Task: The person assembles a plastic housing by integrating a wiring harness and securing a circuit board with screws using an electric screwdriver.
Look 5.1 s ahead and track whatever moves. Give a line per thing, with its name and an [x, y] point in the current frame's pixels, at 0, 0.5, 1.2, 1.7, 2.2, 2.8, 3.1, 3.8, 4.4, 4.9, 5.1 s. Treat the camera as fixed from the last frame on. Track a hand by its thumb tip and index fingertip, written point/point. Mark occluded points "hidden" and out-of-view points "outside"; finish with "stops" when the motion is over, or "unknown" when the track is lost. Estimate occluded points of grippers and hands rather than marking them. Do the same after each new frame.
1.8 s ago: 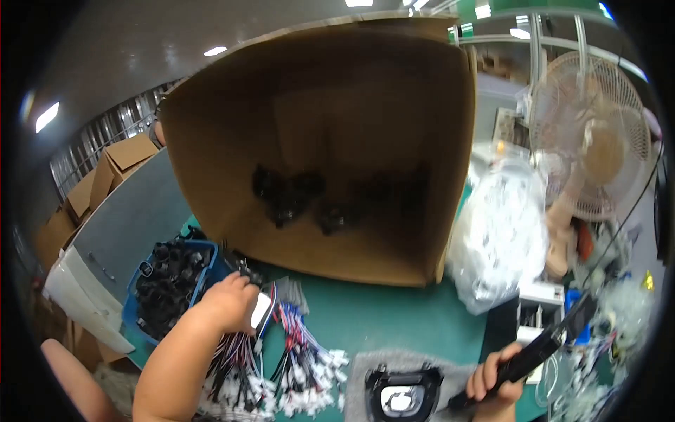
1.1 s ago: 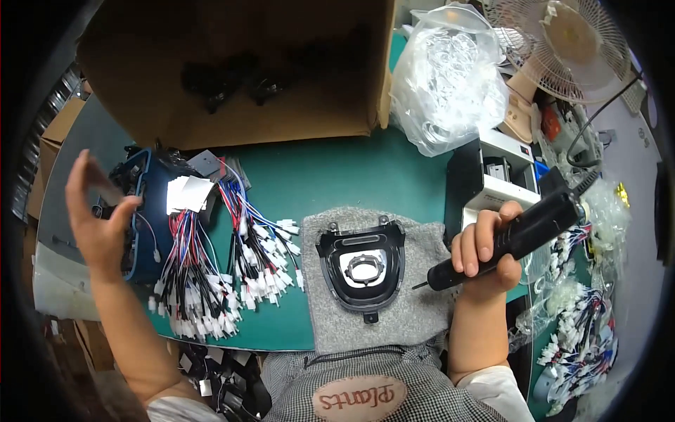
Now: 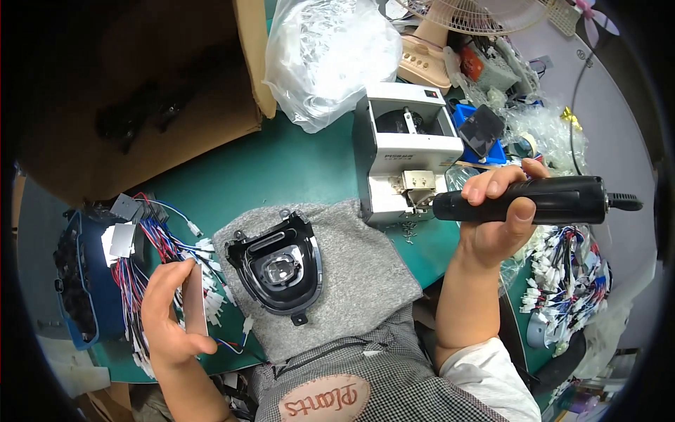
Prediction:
black electric screwdriver: [522, 202] [499, 202] [364, 233] [319, 258] [317, 257] [524, 187] [515, 183] [376, 273] [297, 259] [279, 327] [281, 318]
black plastic lamp housing: [276, 267] [276, 267] [276, 267] [276, 267] [276, 267] [276, 267] [276, 267] [295, 281] [287, 280] stops
white circuit board with wires: [195, 301] [225, 292] [280, 266] [283, 263] [286, 263] [305, 276] [308, 276] [305, 277] [302, 274] [298, 269] [296, 269]
left hand: [219, 354]/[187, 263] [255, 345]/[213, 257] [301, 289]/[264, 241] [300, 285]/[267, 240] [303, 283]/[271, 237] [318, 303]/[294, 252] [318, 302]/[294, 250] [304, 307]/[281, 252] stops
right hand: [530, 211]/[529, 156] [509, 225]/[497, 155] [379, 310]/[365, 180] [302, 319]/[306, 212] [287, 319]/[281, 229] [538, 198]/[529, 142] [523, 189]/[517, 144] [423, 363]/[392, 225] [311, 313]/[296, 219] [265, 378]/[233, 308] [269, 375]/[235, 306]

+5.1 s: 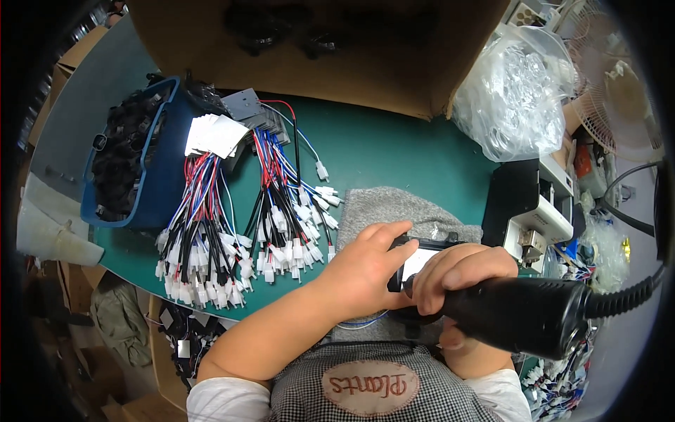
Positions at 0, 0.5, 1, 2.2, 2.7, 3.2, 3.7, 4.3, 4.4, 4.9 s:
black electric screwdriver: [501, 311] [553, 302] [548, 257] [509, 223] [523, 226] [563, 248] [554, 232] stops
black plastic lamp housing: [422, 268] [418, 268] [152, 339] hidden hidden hidden hidden hidden hidden hidden
white circuit board with wires: [419, 264] [412, 269] [156, 348] hidden hidden hidden hidden hidden hidden hidden
black plastic lamp housing: [322, 43] [322, 43] [322, 43] [341, 33] [326, 32] [411, 265] stops
left hand: [403, 296]/[418, 243] [394, 300]/[389, 239] [147, 350]/[153, 348] [356, 52]/[337, 26] [313, 18]/[300, 17] [378, 269]/[363, 243] [507, 116]/[513, 104] [500, 131]/[498, 109] [503, 131]/[499, 109] [502, 126]/[501, 114]
right hand: [431, 362]/[443, 287] [578, 341]/[582, 257] [590, 275]/[577, 216] [506, 250]/[490, 210] [521, 254]/[506, 211] [584, 269]/[569, 228] [571, 260]/[547, 216] [569, 256]/[545, 213] stops

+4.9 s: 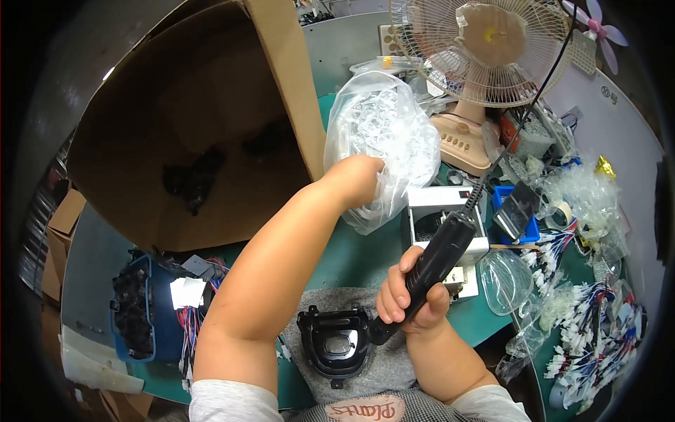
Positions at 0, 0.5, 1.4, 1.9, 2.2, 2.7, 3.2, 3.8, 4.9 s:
black electric screwdriver: [425, 276] [424, 275] [422, 276] [419, 278] [414, 279] [420, 278] [420, 274] [412, 276] [411, 282]
small clear plastic lens: hidden [367, 157] [333, 341] stops
small black plastic retaining ring: hidden hidden hidden hidden hidden hidden [142, 323] [328, 347] [337, 345]
left hand: [377, 188]/[375, 175] [369, 162]/[365, 152] [329, 341]/[326, 329] [337, 350]/[331, 345] [345, 364]/[340, 349] [141, 310]/[134, 302] [143, 313]/[143, 317] [318, 367]/[317, 359] [202, 306]/[191, 272]
right hand: [446, 292]/[405, 265] [446, 286]/[405, 261] [465, 270]/[418, 245] [468, 271]/[417, 244] [456, 273]/[412, 242] [452, 271]/[425, 246] [446, 267]/[417, 244] [447, 272]/[407, 247] [452, 274]/[418, 249]

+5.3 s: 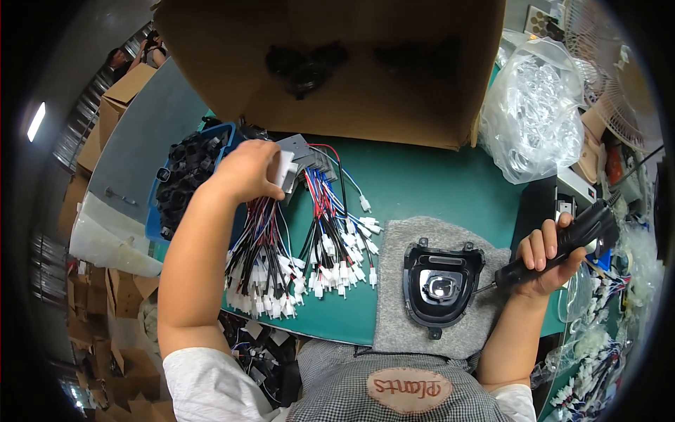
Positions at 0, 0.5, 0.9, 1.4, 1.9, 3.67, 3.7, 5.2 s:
black electric screwdriver: [554, 245] [607, 292] [617, 301] [617, 283] [583, 306] [545, 295] [548, 296] [546, 311]
white circuit board with wires: [283, 170] [149, 146] [301, 210] [337, 231] [433, 284] [447, 281] stops
left hand: [274, 196]/[275, 149] [147, 175]/[156, 111] [294, 264]/[301, 177] [340, 290]/[334, 199] [433, 312]/[438, 257] [449, 308]/[453, 259] stops
right hand: [585, 254]/[564, 218] [615, 331]/[620, 266] [619, 313]/[628, 272] [616, 291]/[622, 260] [587, 351]/[594, 282] [497, 317]/[509, 271] [501, 312]/[510, 268] [496, 355]/[509, 291]

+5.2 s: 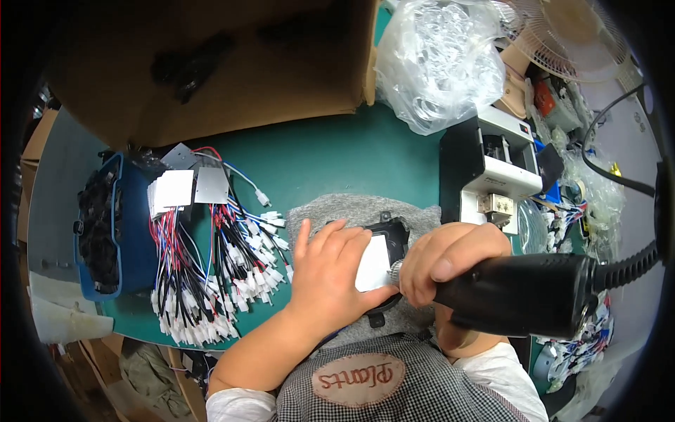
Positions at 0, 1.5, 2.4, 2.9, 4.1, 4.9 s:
black electric screwdriver: [496, 291] [586, 257] [573, 216] [535, 266] [427, 325] [503, 293]
black plastic lamp housing: [374, 266] [374, 266] [374, 266] [391, 276] [383, 269] [341, 293]
white circuit board with wires: [371, 263] [381, 271] [386, 273] [387, 270] [385, 266] [342, 281]
left hand: [384, 289]/[368, 238] [393, 299]/[381, 246] [396, 303]/[386, 247] [379, 301]/[372, 238] [376, 294]/[374, 243] [342, 314]/[316, 256]
right hand: [442, 354]/[437, 277] [592, 293]/[581, 224] [579, 227]/[567, 185] [585, 314]/[567, 222] [401, 375]/[382, 309] [548, 330]/[531, 242]

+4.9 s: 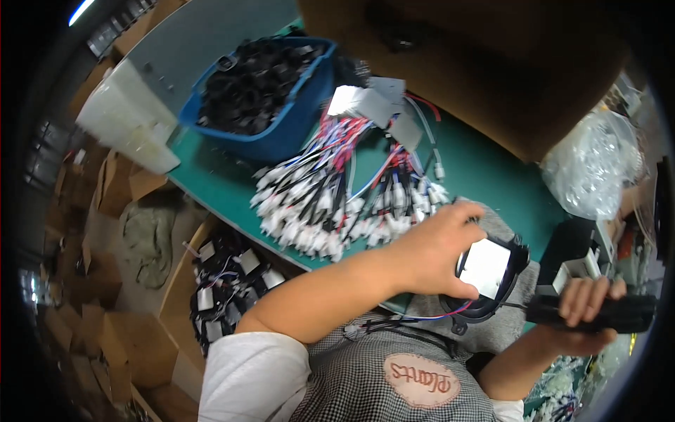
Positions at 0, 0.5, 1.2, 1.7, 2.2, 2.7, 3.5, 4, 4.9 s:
black electric screwdriver: [591, 312] [585, 282] [574, 260] [564, 259] [564, 245] [566, 264] [583, 271] [580, 271] [576, 267]
black plastic lamp housing: [485, 274] [200, 305] hidden hidden hidden hidden hidden hidden hidden
white circuit board with wires: [484, 268] [203, 295] hidden hidden hidden hidden hidden hidden hidden
black plastic lamp housing: [399, 36] [399, 36] [399, 36] [412, 31] [405, 31] [465, 90] [488, 266] [484, 275] [488, 286]
left hand: [463, 294]/[479, 238] [194, 298]/[189, 302] [342, 131]/[344, 108] [424, 61]/[410, 29] [407, 42]/[401, 37] [449, 60]/[439, 57] [455, 293]/[469, 266] [453, 298]/[477, 295] [459, 310]/[482, 286]
right hand: [606, 339]/[612, 290] [609, 299]/[608, 258] [587, 272]/[574, 243] [572, 269]/[560, 248] [573, 259]/[563, 232] [581, 272]/[573, 241] [602, 280]/[590, 254] [602, 282]/[590, 254] [598, 272]/[585, 249]

